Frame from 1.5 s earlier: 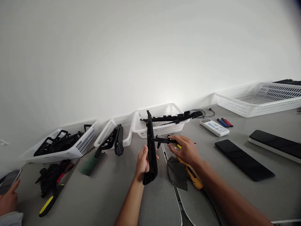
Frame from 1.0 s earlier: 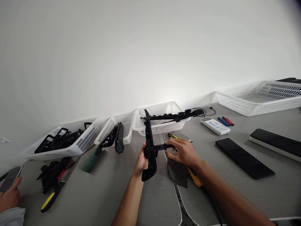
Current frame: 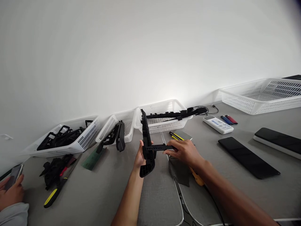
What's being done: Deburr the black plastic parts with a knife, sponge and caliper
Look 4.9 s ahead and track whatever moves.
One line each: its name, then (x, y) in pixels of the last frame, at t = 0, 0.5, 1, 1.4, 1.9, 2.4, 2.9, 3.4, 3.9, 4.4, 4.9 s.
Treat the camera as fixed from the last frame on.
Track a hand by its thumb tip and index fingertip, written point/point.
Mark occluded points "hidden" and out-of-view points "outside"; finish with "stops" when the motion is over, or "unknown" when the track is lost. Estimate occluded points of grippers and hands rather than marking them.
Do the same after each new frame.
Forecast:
long black plastic trim part: (147, 142) (147, 142) (147, 142) (144, 142) (146, 142) (144, 143) (141, 153) (142, 152) (146, 152) stops
black caliper: (163, 148) (163, 148) (163, 148) (172, 135) (171, 143) (168, 137) (143, 147) stops
yellow and black utility knife: (178, 137) (178, 137) (178, 137) (178, 137) (178, 137) (178, 137) (178, 137) (177, 139) (186, 149) (207, 154) (174, 183)
left hand: (142, 139)/(152, 143) (143, 138)/(153, 143) (143, 139)/(153, 144) (141, 139)/(148, 141) (143, 141)/(150, 140) (141, 143)/(149, 143) (136, 153)/(147, 158) (138, 153)/(147, 159) (141, 154)/(151, 160) (141, 154)/(151, 160) (140, 154)/(149, 160)
right hand: (164, 152)/(169, 149) (164, 152)/(168, 148) (164, 152)/(167, 149) (175, 139)/(176, 137) (171, 141)/(178, 144) (179, 144)/(174, 140) (167, 160)/(167, 154) (184, 145)/(185, 145) (194, 156)/(194, 154) (215, 162)/(203, 162) (180, 185)/(194, 192)

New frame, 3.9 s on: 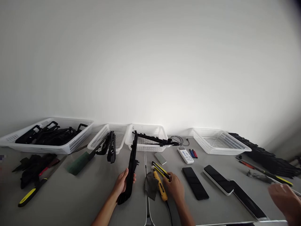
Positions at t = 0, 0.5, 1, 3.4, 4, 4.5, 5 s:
long black plastic trim part: (132, 168) (131, 168) (131, 166) (131, 169) (131, 173) (131, 174) (131, 176)
yellow and black utility knife: (162, 171) (173, 177) (149, 194) (148, 180) (150, 169) (148, 166) (149, 163)
left hand: (128, 168)/(134, 175) (128, 169)/(134, 175) (128, 168)/(133, 174) (127, 167)/(132, 170) (128, 169)/(132, 170) (129, 169)/(132, 167) (132, 169)/(132, 174)
right hand: (166, 178)/(167, 176) (177, 184)/(171, 183) (151, 198)/(160, 206) (149, 186)/(154, 189) (149, 172)/(155, 178) (149, 169)/(155, 175) unknown

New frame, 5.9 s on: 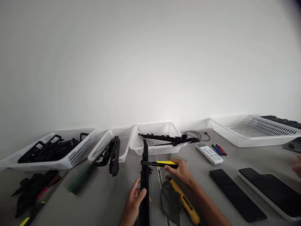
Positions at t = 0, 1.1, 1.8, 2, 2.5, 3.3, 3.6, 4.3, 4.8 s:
long black plastic trim part: (144, 185) (146, 192) (145, 191) (145, 188) stops
yellow and black utility knife: (161, 164) (162, 162) (165, 158) (166, 158) (167, 158) (168, 155) (164, 162) (167, 156) (166, 159)
left hand: (145, 186)/(142, 176) (145, 184)/(144, 176) (149, 169)/(150, 164) (149, 169)/(149, 162) (148, 167)/(149, 164) (149, 168)/(149, 173) (150, 168)/(150, 172) (147, 165)/(148, 170) (147, 165)/(150, 167)
right hand: (164, 164)/(172, 170) (164, 164)/(172, 169) (167, 161)/(175, 167) (168, 160)/(175, 165) (169, 158)/(175, 165) (169, 158)/(174, 163) (167, 162)/(175, 169) stops

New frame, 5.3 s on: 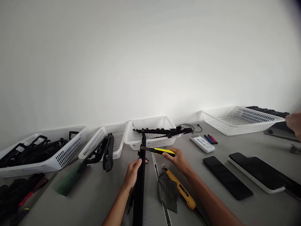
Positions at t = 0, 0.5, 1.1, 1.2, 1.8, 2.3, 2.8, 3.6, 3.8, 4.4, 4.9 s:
yellow and black utility knife: (160, 151) (161, 149) (165, 147) (165, 146) (165, 145) (170, 143) (161, 150) (158, 158) (159, 155) (163, 148) (163, 148)
left hand: (141, 157)/(146, 160) (143, 158)/(148, 162) (144, 158)/(149, 163) (144, 158)/(149, 163) (144, 158)/(149, 163) (145, 159)/(149, 161) (144, 161)/(145, 156) (146, 162)/(142, 151) stops
right hand: (163, 151)/(170, 157) (163, 152)/(172, 157) (165, 149)/(172, 154) (166, 147)/(173, 154) (168, 146)/(174, 153) (170, 144)/(177, 152) (163, 152)/(171, 157) (161, 158)/(170, 161) (161, 157)/(171, 160) (164, 149)/(172, 156) (165, 149)/(172, 155)

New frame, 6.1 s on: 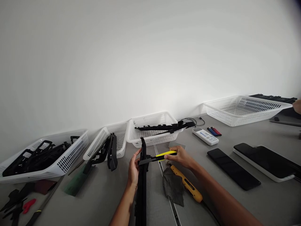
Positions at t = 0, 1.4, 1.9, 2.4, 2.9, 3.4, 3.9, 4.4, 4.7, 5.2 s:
long black plastic trim part: (142, 183) hidden (146, 179) (150, 154) (150, 153) (150, 156) (150, 154) stops
yellow and black utility knife: (160, 157) (163, 150) (160, 155) (162, 150) (163, 146) (162, 149) (163, 148) stops
right hand: (163, 156)/(172, 158) (165, 150)/(173, 155) (163, 157)/(161, 156) (164, 151)/(163, 153) (164, 148)/(164, 151) stops

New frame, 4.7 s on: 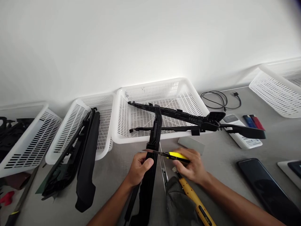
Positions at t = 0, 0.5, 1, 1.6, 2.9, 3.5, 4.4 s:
long black plastic trim part: (150, 168) (149, 169) (149, 171) (151, 168) (154, 149) (150, 145) (150, 143)
yellow and black utility knife: (170, 156) (172, 152) (171, 154) (180, 142) (174, 148) (169, 154) (173, 148)
left hand: (153, 158)/(147, 167) (153, 158)/(146, 168) (153, 164)/(143, 171) (155, 168)/(142, 170) (152, 161)/(153, 164) (151, 157)/(151, 158) (150, 156)/(150, 158)
right hand: (174, 157)/(173, 158) (175, 155)/(173, 156) (174, 156)/(172, 155) (179, 148)/(177, 148) (175, 153)/(173, 150) (173, 157)/(171, 155) (173, 156)/(172, 155)

